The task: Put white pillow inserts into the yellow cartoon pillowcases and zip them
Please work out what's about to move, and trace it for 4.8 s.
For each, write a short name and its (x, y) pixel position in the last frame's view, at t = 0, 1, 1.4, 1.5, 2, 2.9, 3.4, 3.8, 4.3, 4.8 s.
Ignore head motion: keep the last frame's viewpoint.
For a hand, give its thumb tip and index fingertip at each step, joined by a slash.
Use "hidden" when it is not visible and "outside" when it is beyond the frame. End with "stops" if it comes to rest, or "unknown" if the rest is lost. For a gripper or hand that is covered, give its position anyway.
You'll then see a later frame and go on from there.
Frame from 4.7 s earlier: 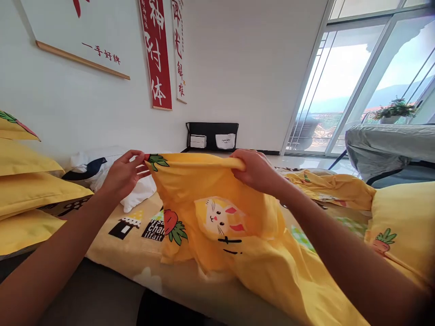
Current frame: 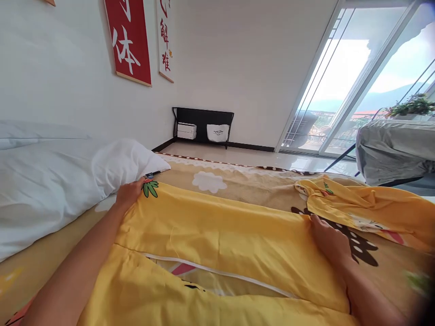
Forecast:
yellow cartoon pillowcase: (221, 263) (216, 263) (216, 267) (215, 267) (216, 263) (218, 311) (216, 298) (215, 299) outside (212, 325)
left hand: (145, 185)/(143, 184) (164, 206)/(165, 197) (197, 213)/(201, 202) (218, 219)/(219, 210) (147, 198)/(150, 193) (128, 286)/(145, 257) outside outside (216, 325)/(216, 284) outside
right hand: (312, 222)/(310, 223) (273, 227)/(269, 217) (252, 221)/(244, 213) (220, 218)/(213, 212) (292, 230)/(297, 221) outside/(318, 306) unknown

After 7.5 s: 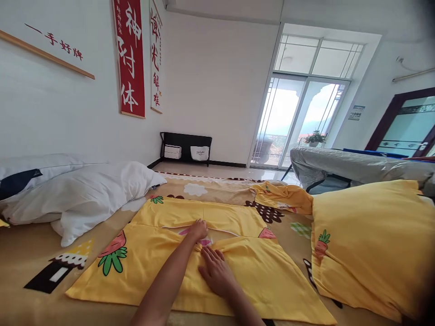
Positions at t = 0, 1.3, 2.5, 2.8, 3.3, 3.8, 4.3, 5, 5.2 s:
left hand: (207, 228)/(206, 225) (127, 279)/(131, 271) (140, 276)/(148, 258) (177, 295)/(185, 276) (176, 288)/(182, 290) (169, 281)/(176, 265) (167, 280)/(173, 279) (153, 287)/(156, 285) (145, 250)/(138, 267)
right hand: (200, 266)/(201, 249) (270, 283)/(272, 275) (245, 279)/(241, 264) (216, 293)/(213, 278) (220, 286)/(215, 289) (224, 288)/(219, 289) (226, 288)/(222, 292) (236, 300)/(236, 307) (244, 260)/(239, 270)

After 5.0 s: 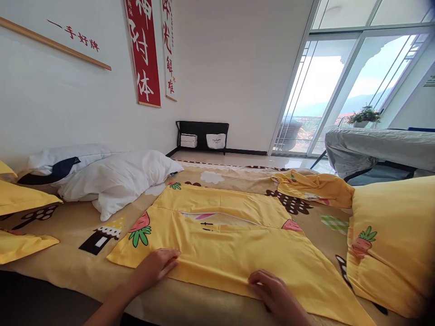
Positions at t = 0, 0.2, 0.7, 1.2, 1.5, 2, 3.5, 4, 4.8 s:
yellow cartoon pillowcase: (221, 234) (220, 236) (220, 233) (220, 235) (217, 235) (219, 236) (220, 236) (219, 237) (212, 229)
left hand: (174, 264)/(176, 262) (165, 231)/(160, 245) (184, 239)/(184, 226) (215, 230)/(224, 225) (223, 245)/(225, 231) (163, 252)/(162, 234) (174, 245)/(173, 231) (176, 229)/(180, 217) (223, 223)/(226, 215)
right hand: (254, 287)/(254, 293) (264, 251)/(258, 259) (267, 252)/(267, 239) (211, 248)/(209, 233) (228, 278)/(218, 280) (248, 247)/(248, 234) (269, 261)/(270, 246) (265, 229)/(262, 228) (218, 197)/(219, 192)

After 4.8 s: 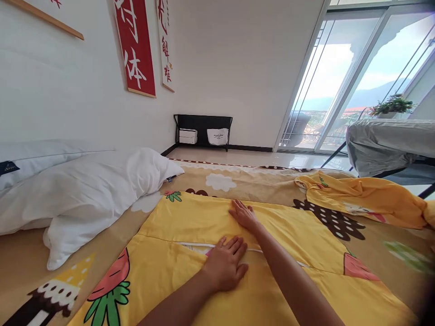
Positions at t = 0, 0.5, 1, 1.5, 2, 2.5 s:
yellow cartoon pillowcase: (228, 263) (224, 257) (228, 259) (226, 257) (227, 252) (233, 256)
left hand: (250, 265)/(250, 245) (252, 266)/(250, 242) (246, 252)/(235, 232) (237, 247)/(232, 231) (212, 210)/(212, 202) (206, 205)/(207, 195)
right hand: (231, 210)/(231, 203) (231, 200)/(231, 203) (231, 217)/(227, 215) (231, 210)/(230, 203) (250, 212)/(245, 205) (278, 212)/(277, 205)

